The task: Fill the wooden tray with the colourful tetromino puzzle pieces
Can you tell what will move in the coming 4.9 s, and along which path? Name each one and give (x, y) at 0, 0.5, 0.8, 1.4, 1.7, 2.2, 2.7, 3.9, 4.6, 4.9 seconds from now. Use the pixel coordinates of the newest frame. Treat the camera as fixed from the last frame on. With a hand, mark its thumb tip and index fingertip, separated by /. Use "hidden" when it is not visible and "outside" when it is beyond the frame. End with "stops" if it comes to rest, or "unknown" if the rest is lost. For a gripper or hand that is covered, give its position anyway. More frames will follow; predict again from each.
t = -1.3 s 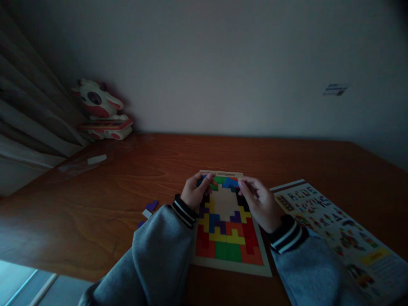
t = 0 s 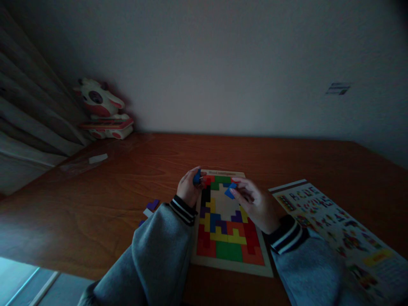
blue puzzle piece: (231, 190) (227, 195) (226, 207) (225, 211) (224, 212) stops
blue puzzle piece: (198, 178) (198, 178) (198, 178) (198, 178) (199, 178) (212, 180) (212, 177) (220, 193) (220, 201) (219, 203)
blue puzzle piece: (197, 179) (197, 179) (197, 179) (198, 180) (198, 179) (210, 182) (209, 179) (209, 191) (206, 182) (206, 183)
left hand: (197, 169)/(199, 168) (198, 169)/(200, 168) (198, 170)/(200, 168) (198, 170)/(201, 169) (199, 170)/(202, 169) (214, 177)/(217, 174) (214, 174)/(214, 178) (228, 198)/(220, 197) (218, 183)/(218, 180) (217, 183)/(217, 181)
right hand: (234, 191)/(233, 182) (230, 197)/(227, 188) (226, 206)/(223, 201) (226, 207)/(222, 203) (225, 210)/(222, 205) (233, 195)/(228, 189) (225, 206)/(224, 206) (232, 195)/(227, 193) (225, 198)/(222, 198) (222, 203)/(219, 199)

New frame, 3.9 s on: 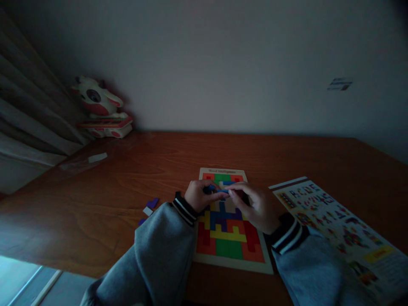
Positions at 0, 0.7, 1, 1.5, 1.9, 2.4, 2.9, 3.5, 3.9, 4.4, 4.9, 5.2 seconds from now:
blue puzzle piece: (220, 191) (220, 199) (219, 201) stops
blue puzzle piece: (209, 190) (206, 180) (206, 181) (205, 180) (206, 182) (225, 182) (236, 178) (239, 175) (238, 176) (239, 182) (227, 187) (228, 184)
left hand: (228, 196)/(220, 195) (218, 181)/(217, 178) (217, 181)/(217, 179) (216, 180)/(216, 178) (211, 174)/(209, 175) (223, 186)/(220, 184) (221, 181)/(219, 180) (206, 168)/(202, 166) (206, 168)/(202, 166) (209, 170)/(206, 170) stops
right hand: (232, 193)/(227, 191) (225, 196)/(222, 195) (222, 201)/(219, 197) (220, 206)/(220, 199) (227, 201)/(220, 195) (230, 192)/(230, 184) (240, 182)/(237, 179) (244, 181)/(245, 174) (241, 182)/(241, 177) (239, 183)/(244, 184) (227, 190)/(224, 185) (227, 188)/(224, 178)

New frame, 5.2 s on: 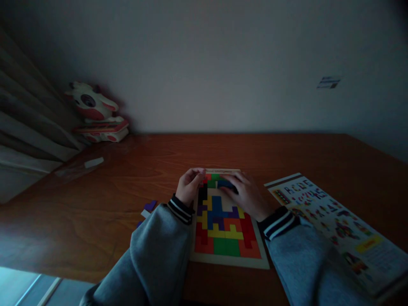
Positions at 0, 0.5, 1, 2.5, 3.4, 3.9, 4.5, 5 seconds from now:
purple puzzle piece: (140, 224) (140, 224) (140, 224) hidden (160, 201) (162, 200) (163, 200) (166, 194)
left hand: (207, 171)/(204, 173) (206, 171)/(204, 173) (207, 172)/(204, 173) (195, 213)/(198, 191) (174, 201)/(179, 196) (176, 201)/(179, 193) (174, 201)/(177, 190) (172, 195)/(175, 188)
right hand: (223, 188)/(221, 178) (225, 192)/(216, 187) (227, 191)/(218, 184) (238, 185)/(237, 178) stops

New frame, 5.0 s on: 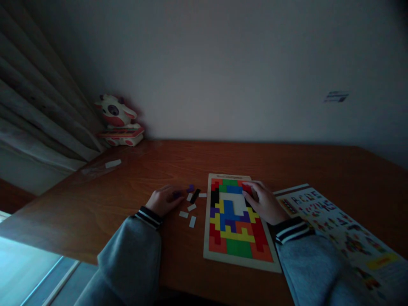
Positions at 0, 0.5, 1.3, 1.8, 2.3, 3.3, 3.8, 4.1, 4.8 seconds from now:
purple puzzle piece: (178, 195) (233, 201) (246, 190) (240, 198) (242, 208) (240, 211) (242, 214) stops
left hand: (183, 197)/(186, 191) (234, 211)/(240, 201) (195, 191)/(198, 188) (195, 190)/(198, 188) (195, 190)/(197, 189) (196, 190)/(198, 189) (195, 190)/(198, 188) (195, 190)/(198, 188) (196, 195)/(200, 189)
right hand: (245, 192)/(242, 184) (234, 202)/(230, 199) (244, 193)/(243, 189) (242, 200)/(233, 196) (243, 208)/(237, 207) (239, 211)/(234, 205) (243, 202)/(236, 199) (241, 204)/(237, 196) (243, 203)/(238, 195)

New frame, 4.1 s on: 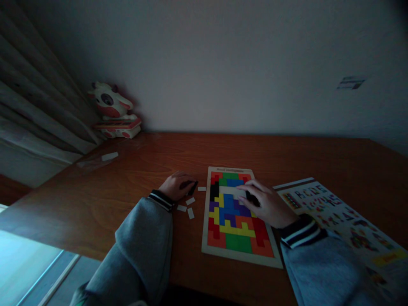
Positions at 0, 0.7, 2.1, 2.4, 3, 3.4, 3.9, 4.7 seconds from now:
black puzzle piece: (193, 189) (191, 185) (193, 192) (193, 190) (198, 182) (222, 189) (249, 179) (247, 190)
left hand: (193, 183)/(196, 181) (194, 189)/(198, 183) (200, 199)/(202, 191) (199, 193)/(202, 190) (203, 187)/(203, 181) (225, 194)/(223, 190) (217, 178)/(218, 180) (214, 179)/(213, 178)
right hand: (242, 198)/(237, 190) (243, 197)/(238, 189) (248, 188)/(242, 181) (249, 188)/(244, 179) (252, 183)/(249, 175) (230, 205)/(226, 190) (247, 185)/(246, 178) (243, 192)/(243, 183)

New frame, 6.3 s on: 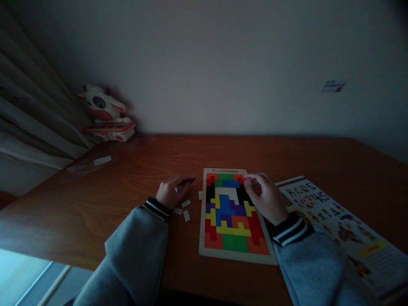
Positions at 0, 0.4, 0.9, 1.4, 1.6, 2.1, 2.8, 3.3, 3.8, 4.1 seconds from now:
purple puzzle piece: (186, 182) (228, 196) (236, 192) (235, 198) (234, 201) stops
small white rectangular piece: (178, 211) hidden hidden hidden hidden hidden hidden (180, 217) (184, 217) (185, 218)
left hand: (190, 184)/(194, 178) (219, 204)/(227, 207) (214, 198)/(221, 197) (206, 192)/(213, 189) (198, 189)/(202, 182) (185, 207)/(189, 200) (189, 224)/(187, 207) (185, 221)/(188, 210) (182, 218)/(187, 212) (185, 220)/(187, 216)
right hand: (246, 181)/(244, 177) (229, 199)/(223, 193) (235, 190)/(233, 191) (235, 192)/(233, 192) (238, 196)/(234, 195) (240, 197)/(232, 193) (249, 193)/(245, 189) (257, 194)/(253, 190) (256, 193)/(253, 190) (251, 190)/(248, 186)

